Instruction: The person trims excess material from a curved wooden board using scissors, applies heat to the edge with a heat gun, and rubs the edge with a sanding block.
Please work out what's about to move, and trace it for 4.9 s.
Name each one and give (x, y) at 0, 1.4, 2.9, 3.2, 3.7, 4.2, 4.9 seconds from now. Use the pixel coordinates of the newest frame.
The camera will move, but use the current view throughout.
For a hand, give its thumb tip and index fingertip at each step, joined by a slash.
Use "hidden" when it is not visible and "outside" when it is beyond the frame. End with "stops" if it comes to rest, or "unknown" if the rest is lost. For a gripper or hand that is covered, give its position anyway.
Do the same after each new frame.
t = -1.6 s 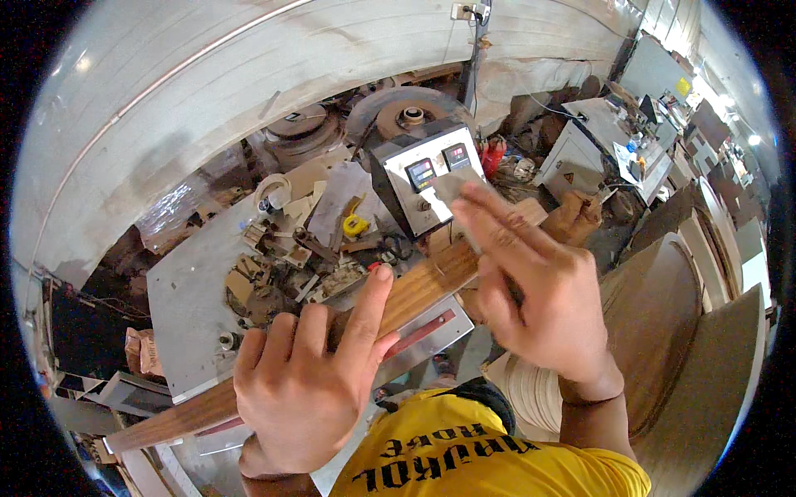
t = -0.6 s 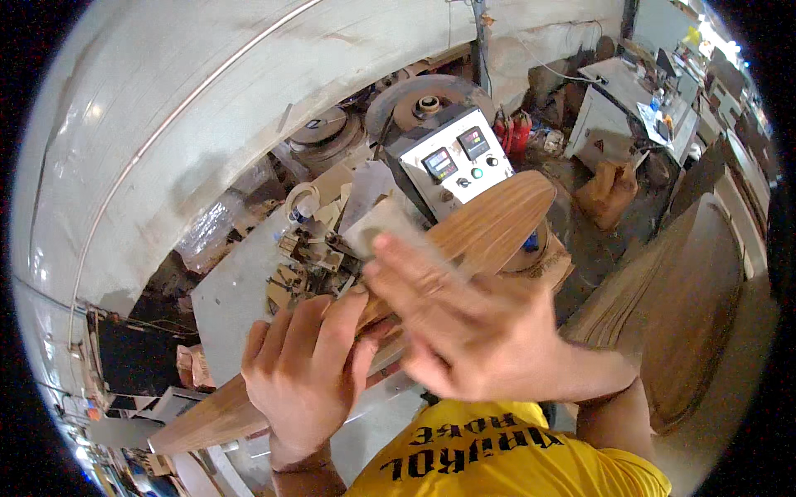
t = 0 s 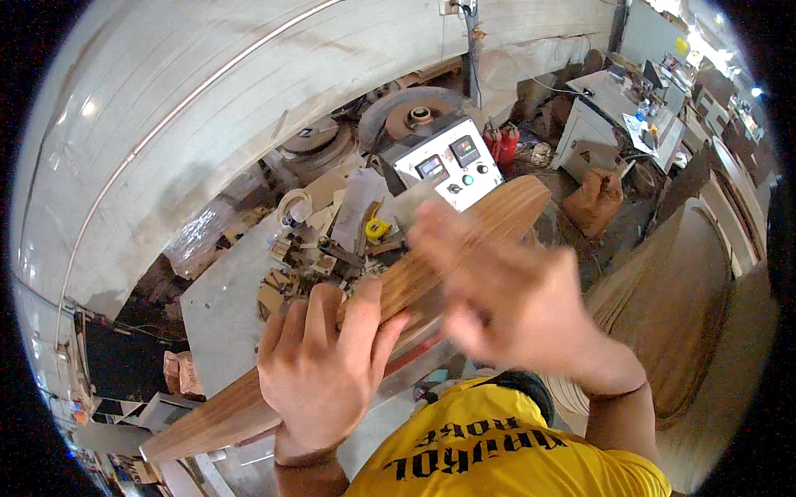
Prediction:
oval wooden board: (361, 317) (395, 289) (360, 318) (363, 325) (381, 329) (378, 334) (376, 340)
flat sanding block: (435, 227) (457, 199) (450, 205) (459, 206) (459, 226) (469, 222) (436, 235)
left hand: (397, 317)/(366, 280) (383, 316)/(321, 277) (409, 314)/(415, 265) (403, 324)/(421, 266) (423, 330)/(399, 264) (417, 335)/(430, 277) (403, 310)/(389, 278)
right hand: (467, 290)/(431, 235) (472, 253)/(461, 199) (489, 266)/(446, 216) (492, 275)/(456, 218) (495, 298)/(454, 241) (500, 291)/(464, 235) (460, 305)/(424, 250)

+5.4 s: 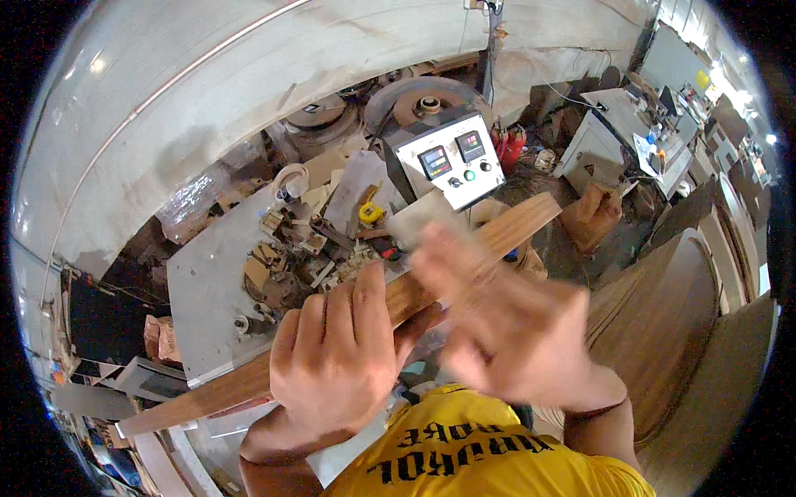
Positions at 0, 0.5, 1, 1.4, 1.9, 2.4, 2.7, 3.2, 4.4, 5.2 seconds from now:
oval wooden board: (354, 326) (350, 320) (368, 327) (356, 324) (368, 324) (358, 324) (344, 334) (356, 316) (405, 284) (441, 244)
flat sanding block: (438, 236) (503, 197) (463, 228) (465, 214) (487, 217) (456, 225) (444, 229) (409, 219) (408, 208) (559, 334)
left hand: (405, 318)/(370, 269) (422, 296)/(383, 243) (391, 307)/(400, 247) (397, 296)/(390, 230) (398, 300)/(407, 242) (393, 285)/(394, 235) (392, 271)/(376, 208) (419, 275)/(306, 205) (367, 260)/(292, 158) (384, 196)/(404, 142)
right hand: (490, 298)/(454, 237) (522, 259)/(495, 198) (487, 312)/(455, 245) (493, 282)/(464, 215) (501, 299)/(478, 228) (479, 306)/(445, 240) (484, 271)/(452, 220) (428, 276)/(424, 226) (389, 286)/(403, 237) (557, 348)/(564, 326)

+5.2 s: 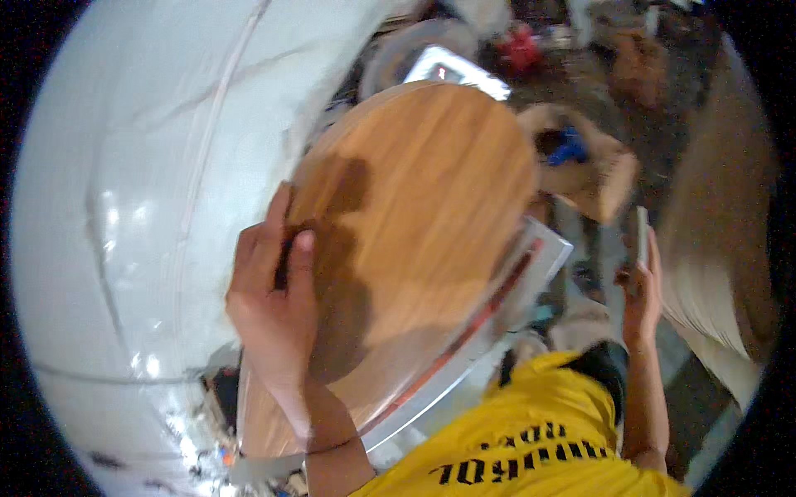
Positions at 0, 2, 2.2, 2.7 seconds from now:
oval wooden board: (386, 242) (384, 195) (387, 194) (409, 217)
flat sanding block: (642, 242) (554, 238) (557, 240) (547, 242)
left hand: (303, 240)/(285, 193) (301, 198)/(239, 157) (302, 199)/(240, 158) (341, 198)/(336, 139)
right hand: (642, 263)/(647, 228) (552, 252)/(565, 232) (554, 254)/(568, 234) (541, 256)/(557, 233)

